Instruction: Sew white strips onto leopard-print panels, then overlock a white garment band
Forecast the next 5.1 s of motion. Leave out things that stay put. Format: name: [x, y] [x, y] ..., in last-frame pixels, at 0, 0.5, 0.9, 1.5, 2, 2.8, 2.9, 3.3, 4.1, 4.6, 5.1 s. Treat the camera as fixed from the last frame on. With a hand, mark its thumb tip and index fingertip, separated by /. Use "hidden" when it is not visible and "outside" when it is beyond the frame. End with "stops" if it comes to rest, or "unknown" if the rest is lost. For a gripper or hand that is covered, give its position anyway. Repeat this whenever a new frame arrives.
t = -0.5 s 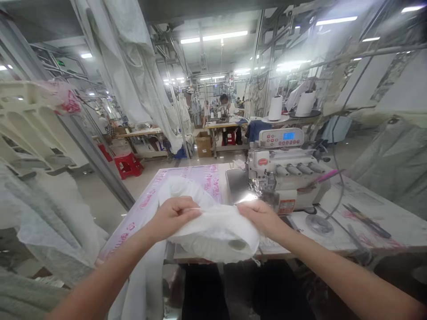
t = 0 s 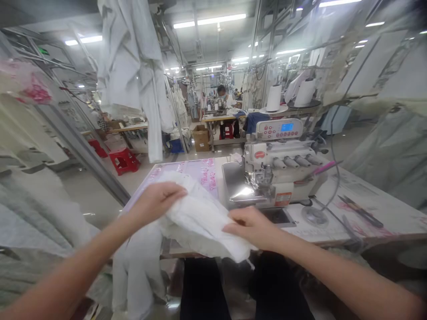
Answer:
white garment with elastic waistband: [193, 220] [222, 218] [231, 211] [232, 209] [226, 214] [228, 236] [228, 237] [227, 232] [223, 214] [223, 240] [229, 237]
left hand: [187, 188]/[189, 190] [247, 182]/[247, 184] [248, 171]/[249, 168] [246, 168]/[248, 162] [260, 252]/[253, 266] [268, 298]/[273, 312] unknown
right hand: [221, 223]/[236, 229] [259, 223]/[255, 232] [262, 206]/[260, 215] [260, 198]/[259, 208] [261, 209]/[262, 218] [269, 307]/outside [271, 312]/outside [273, 306]/outside [257, 207]/[263, 217] [260, 272]/[270, 299] [280, 318]/outside

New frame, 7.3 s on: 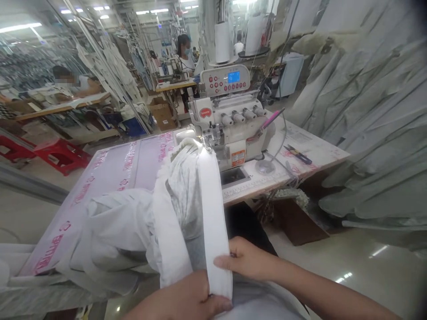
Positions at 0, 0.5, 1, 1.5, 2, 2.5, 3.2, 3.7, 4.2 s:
white garment with elastic waistband: [177, 218] [176, 206] [174, 182] [169, 175] [173, 197] [176, 224] [176, 205] [178, 184] [174, 173]
left hand: [228, 299]/[231, 296] [177, 194]/[177, 202] [159, 154]/[155, 164] [199, 180]/[204, 175] [217, 247]/[211, 260] [233, 299]/[237, 289] [162, 180]/[166, 175] [156, 144]/[158, 151] [203, 179]/[206, 186]
right hand: [215, 265]/[225, 274] [216, 257]/[227, 271] [213, 200]/[221, 212] [206, 173]/[214, 182] [209, 187]/[216, 195] [218, 270]/[222, 280] [220, 250]/[228, 263] [211, 200]/[211, 211] [208, 176]/[209, 185]

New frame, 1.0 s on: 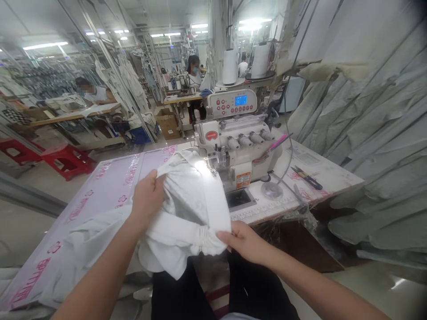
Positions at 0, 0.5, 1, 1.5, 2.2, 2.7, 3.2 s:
white garment with elastic waistband: [177, 209] [172, 201] [175, 229] [176, 260] [177, 236] [180, 211] [177, 198]
left hand: [162, 176]/[158, 186] [204, 208]/[209, 201] [223, 300]/[214, 313] outside [164, 204]/[168, 196] [161, 164]/[161, 171] [208, 206]/[210, 212]
right hand: [218, 233]/[226, 246] [212, 201]/[219, 209] [214, 218]/[222, 225] outside [226, 304]/[234, 318] [216, 234]/[215, 245] [214, 204]/[214, 212]

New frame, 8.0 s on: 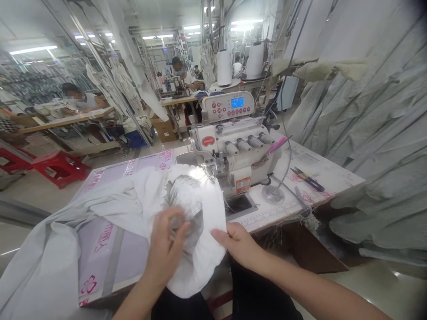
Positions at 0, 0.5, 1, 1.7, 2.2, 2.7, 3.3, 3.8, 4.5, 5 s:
white garment with elastic waistband: [177, 209] [175, 208] [180, 236] [177, 243] [178, 231] [175, 208] [175, 241] [172, 239] [176, 222] [164, 207]
left hand: [192, 226]/[191, 223] [172, 209]/[175, 202] outside [176, 223]/[174, 223] [148, 206]/[146, 210] [154, 177]/[153, 180] [212, 318]/outside [202, 246]/[195, 227] [167, 202]/[160, 214] [209, 214]/[203, 186]
right hand: [214, 233]/[218, 248] [211, 215]/[215, 229] [214, 260]/[220, 273] outside [221, 291]/[234, 314] [212, 229]/[222, 243] [216, 228]/[225, 237] outside [222, 259]/[233, 276] [210, 198]/[220, 213]

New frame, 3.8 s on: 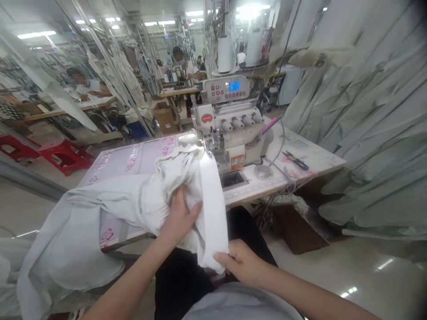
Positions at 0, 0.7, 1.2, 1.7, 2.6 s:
white garment with elastic waistband: [173, 196] [177, 182] [167, 169] [167, 167] [146, 177]
dark-handled thread snips: [296, 161] [296, 161] [296, 161] [296, 161] [215, 157]
left hand: [198, 203]/[192, 192] [169, 167]/[164, 176] [204, 178]/[199, 156] [195, 172]/[205, 161] [175, 178]/[181, 161]
right hand: [215, 254]/[228, 269] [213, 208]/[221, 223] [205, 163]/[213, 177] [243, 169]/[240, 174] [224, 165]/[219, 156]

